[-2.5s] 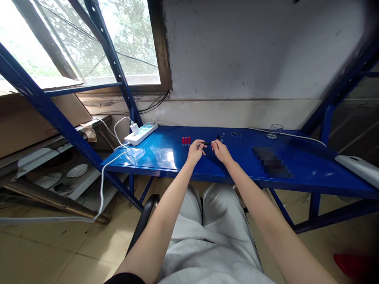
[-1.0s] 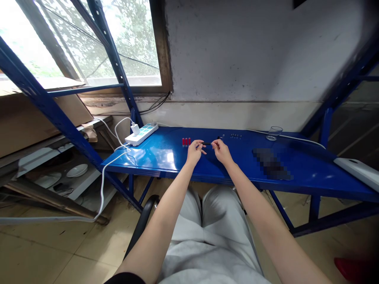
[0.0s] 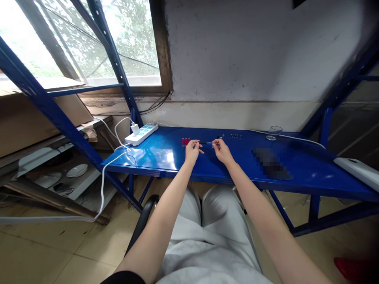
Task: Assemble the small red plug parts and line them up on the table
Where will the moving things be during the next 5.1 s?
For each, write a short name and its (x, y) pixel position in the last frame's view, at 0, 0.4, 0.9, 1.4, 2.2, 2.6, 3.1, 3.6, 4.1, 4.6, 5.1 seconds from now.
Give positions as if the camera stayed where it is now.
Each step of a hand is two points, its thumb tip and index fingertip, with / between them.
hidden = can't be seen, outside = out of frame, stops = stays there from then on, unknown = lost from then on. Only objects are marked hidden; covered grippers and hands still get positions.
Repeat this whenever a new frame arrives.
small dark blue plug part: (209, 143) (210, 144) (209, 147) (209, 149) (219, 141) stops
left hand: (199, 142)/(199, 142) (196, 141)/(196, 142) (206, 145)/(205, 146) (207, 147)/(208, 147) (198, 144)/(201, 146) (199, 144)/(201, 146) (199, 144)/(201, 146) (199, 145)/(202, 147) (199, 145)/(202, 147) (198, 132)/(199, 133) (191, 138)/(190, 137)
right hand: (213, 144)/(213, 143) (212, 145)/(211, 146) (207, 149)/(208, 149) (206, 152)/(207, 152) (217, 144)/(219, 146) (218, 143)/(219, 145) (220, 145)/(221, 145) (220, 144)/(222, 146) (223, 146)/(224, 146) (218, 143)/(216, 144) (216, 144)/(215, 145)

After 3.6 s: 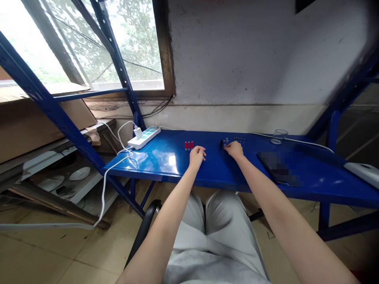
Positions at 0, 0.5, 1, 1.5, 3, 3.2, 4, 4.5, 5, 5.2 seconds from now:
small red plug part: (192, 145) (192, 145) (192, 145) (192, 145) hidden hidden (216, 149) (211, 149) stops
left hand: (203, 149)/(205, 151) (203, 149)/(206, 151) (202, 136)/(203, 137) (194, 142)/(193, 140) (196, 148)/(200, 144) (197, 152)/(197, 150) (212, 151)/(214, 148) (207, 148)/(207, 145) (208, 147)/(207, 148) (205, 146)/(205, 149)
right hand: (224, 148)/(226, 150) (227, 150)/(228, 150) (221, 147)/(220, 148) (220, 148)/(219, 149) (220, 148)/(219, 150) (220, 148)/(219, 150) (221, 145)/(218, 145) (214, 150)/(213, 149) stops

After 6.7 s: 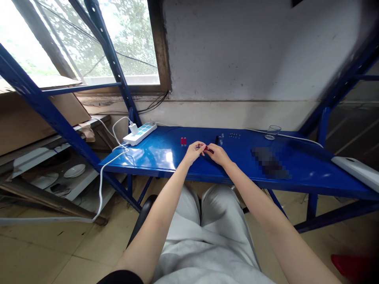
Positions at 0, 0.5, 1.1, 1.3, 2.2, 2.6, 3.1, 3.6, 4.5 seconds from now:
small red plug part: (207, 148) (220, 144) (218, 142) stops
left hand: (206, 146)/(205, 146) (202, 144)/(202, 146) (204, 146)/(203, 148) (204, 146)/(203, 148) (204, 147)/(204, 149) (204, 147)/(204, 149) (204, 148)/(204, 149) (204, 148)/(204, 149) (187, 126)/(187, 128)
right hand: (205, 150)/(205, 153) (218, 146)/(219, 148) (217, 146)/(219, 148) (217, 145)/(218, 147) (223, 146)/(223, 145) (221, 145)/(221, 148) stops

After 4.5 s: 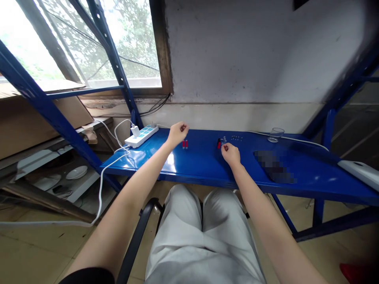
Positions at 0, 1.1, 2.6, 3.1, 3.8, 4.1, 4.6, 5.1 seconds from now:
small red plug part: (187, 144) (188, 144) (204, 147) stops
left hand: (188, 129)/(189, 131) (187, 142)/(189, 143) (201, 144)/(200, 144) (202, 145)/(202, 145) (200, 145)/(200, 145) (199, 144)/(199, 145) (204, 147)/(203, 146) (202, 147)/(204, 146)
right hand: (224, 147)/(222, 149) (219, 149)/(217, 151) (209, 149)/(209, 147) (210, 148)/(209, 151) (209, 150)/(208, 147) (209, 150)/(207, 147) stops

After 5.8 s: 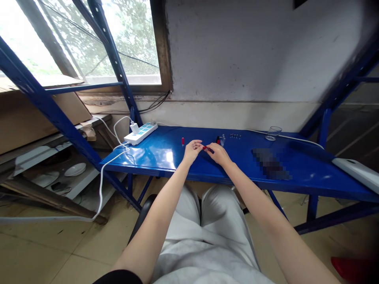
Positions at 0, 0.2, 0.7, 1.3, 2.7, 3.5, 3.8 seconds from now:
small red plug part: (206, 148) (206, 149) (222, 144) (219, 144) stops
left hand: (203, 146)/(202, 142) (203, 146)/(202, 142) (201, 145)/(201, 142) (201, 145)/(203, 145) (202, 145)/(203, 146) (203, 146)/(204, 147) (198, 138)/(198, 136)
right hand: (206, 150)/(205, 150) (205, 150)/(205, 151) (219, 147)/(221, 149) (217, 148)/(219, 149) (221, 147)/(223, 149) (231, 143)/(230, 139) (229, 142)/(227, 138)

